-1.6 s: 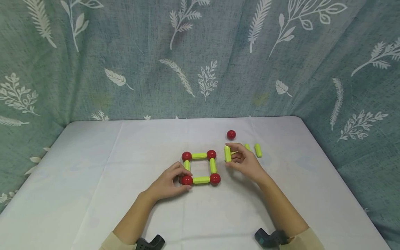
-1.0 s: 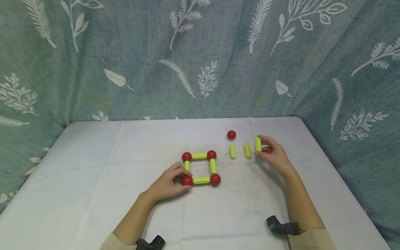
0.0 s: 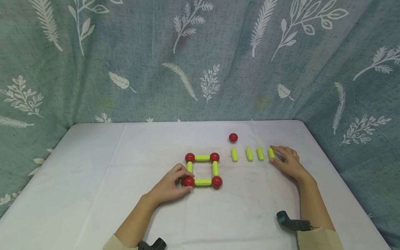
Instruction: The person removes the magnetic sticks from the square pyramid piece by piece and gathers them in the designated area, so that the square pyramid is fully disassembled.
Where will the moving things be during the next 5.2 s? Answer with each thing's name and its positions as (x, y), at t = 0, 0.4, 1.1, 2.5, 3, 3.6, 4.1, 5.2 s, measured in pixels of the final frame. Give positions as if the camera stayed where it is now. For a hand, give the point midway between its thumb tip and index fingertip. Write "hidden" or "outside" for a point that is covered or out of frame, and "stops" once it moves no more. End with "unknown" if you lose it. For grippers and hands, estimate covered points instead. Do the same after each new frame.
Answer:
red magnetic ball: (217, 182) (215, 175) (216, 175) (222, 173) (235, 152) (250, 136) (247, 137) (246, 137)
red magnetic ball: (214, 157) (207, 152) stops
left hand: (186, 183) (186, 183) (186, 184) (188, 184) (187, 183) (187, 183) (187, 183) (177, 167)
right hand: (262, 152) (260, 149) (226, 158) (210, 172) (225, 150) (240, 135) (237, 136) (227, 140)

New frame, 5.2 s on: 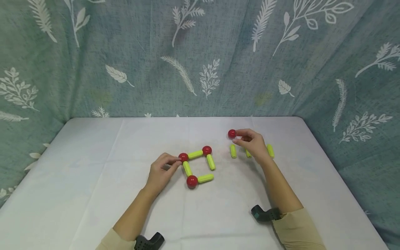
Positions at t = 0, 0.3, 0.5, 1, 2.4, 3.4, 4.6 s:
lime green magnetic stick: (211, 162) (211, 162) (211, 163) (207, 163) (210, 168) (237, 168) (236, 171)
lime green magnetic stick: (206, 178) (206, 178) (206, 180) (217, 182) (216, 188) (216, 188) (219, 189)
lime green magnetic stick: (188, 169) (188, 169) (188, 171) (198, 188) (200, 202) stops
lime green magnetic stick: (196, 155) (196, 155) (195, 156) (192, 170) (186, 186) (187, 187) (190, 186)
red magnetic ball: (192, 181) (192, 181) (194, 184) (212, 194) (215, 202) (216, 203) (218, 204)
red magnetic ball: (183, 158) (183, 158) (183, 160) (185, 182) (184, 202) stops
red magnetic ball: (207, 150) (207, 150) (206, 151) (198, 159) (188, 172) (188, 172) (191, 172)
left hand: (175, 163) (173, 156) (174, 160) (179, 171) (182, 171) stops
right hand: (227, 136) (210, 147) (204, 154) (196, 164) (197, 163) (226, 168) (213, 185)

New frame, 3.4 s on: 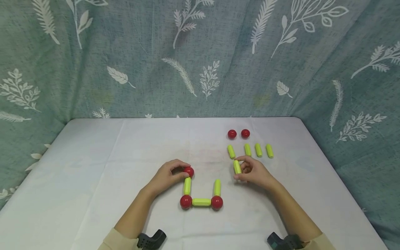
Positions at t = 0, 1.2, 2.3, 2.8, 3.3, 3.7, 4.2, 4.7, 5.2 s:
lime green magnetic stick: (217, 187) (220, 188) (222, 192) (222, 182) (225, 177) (241, 162) (253, 171) stops
lime green magnetic stick: (202, 202) (203, 202) (199, 201) (198, 190) stops
red magnetic ball: (217, 202) (219, 202) (214, 205) (212, 190) stops
red magnetic ball: (186, 201) (188, 200) (186, 197) (184, 190) stops
red magnetic ball: (189, 172) (192, 171) (194, 170) (186, 164) stops
left hand: (183, 171) (183, 170) (191, 203) (190, 192) stops
right hand: (226, 168) (213, 184) (210, 198) (211, 184) (217, 176) (232, 163) (243, 171) (233, 170) (228, 171)

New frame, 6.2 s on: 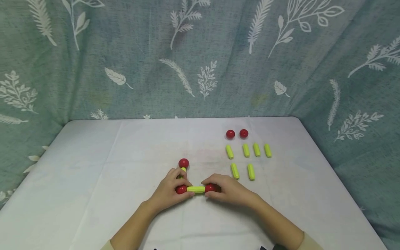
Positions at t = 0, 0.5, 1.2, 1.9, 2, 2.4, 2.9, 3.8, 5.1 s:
lime green magnetic stick: (196, 189) (197, 189) (197, 190) (202, 183) (202, 183) (202, 183) (202, 183) (203, 180) (204, 186)
lime green magnetic stick: (182, 173) (184, 173) (185, 173) (187, 171) (188, 169) (188, 169) (188, 169) (189, 168) (192, 170)
red magnetic ball: (210, 188) (212, 187) (228, 162) (257, 132) stops
red magnetic ball: (181, 189) (182, 189) (183, 190) (188, 185) (188, 185) stops
red magnetic ball: (184, 164) (185, 164) (187, 163) (186, 159) (188, 158) (188, 158) (188, 158) (188, 157) (194, 159)
left hand: (186, 191) (186, 191) (187, 191) (186, 185) (186, 185) (186, 184) (185, 183) (186, 183) (187, 186)
right hand: (197, 190) (199, 189) (217, 162) (247, 131) (249, 130) (248, 131) (250, 130) (210, 166) (196, 187)

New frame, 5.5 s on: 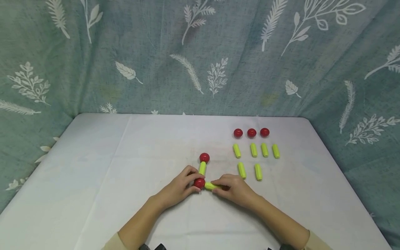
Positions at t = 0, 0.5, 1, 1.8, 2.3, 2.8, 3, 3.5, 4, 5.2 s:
lime green magnetic stick: (212, 187) (219, 188) (214, 193) (225, 180) (253, 172) (271, 168) (271, 169) stops
lime green magnetic stick: (202, 169) (198, 165) (198, 166) (198, 169) (202, 171) (197, 184) (197, 182) (202, 183) (204, 180) (203, 178)
red magnetic ball: (199, 183) (195, 179) (196, 180) (197, 184) (202, 186) (203, 191) (205, 190) (214, 188) (218, 181) (217, 177)
red magnetic ball: (204, 158) (200, 154) (199, 155) (198, 159) (201, 160) (190, 167) (190, 173) (190, 177) (191, 180) (189, 180)
left hand: (195, 185) (192, 180) (193, 181) (192, 187) (193, 187) (194, 191) (194, 190) (192, 182) (190, 179) (189, 180)
right hand: (204, 187) (210, 189) (204, 194) (215, 182) (243, 173) (260, 169) (262, 170) (261, 171) (261, 168) (202, 178)

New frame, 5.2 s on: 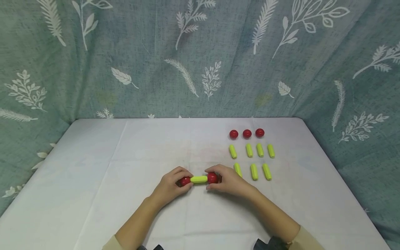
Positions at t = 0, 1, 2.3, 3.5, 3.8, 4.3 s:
red magnetic ball: (212, 178) (216, 165) (275, 133) stops
right hand: (199, 179) (205, 162) (266, 131) (268, 132) (271, 138) (267, 150)

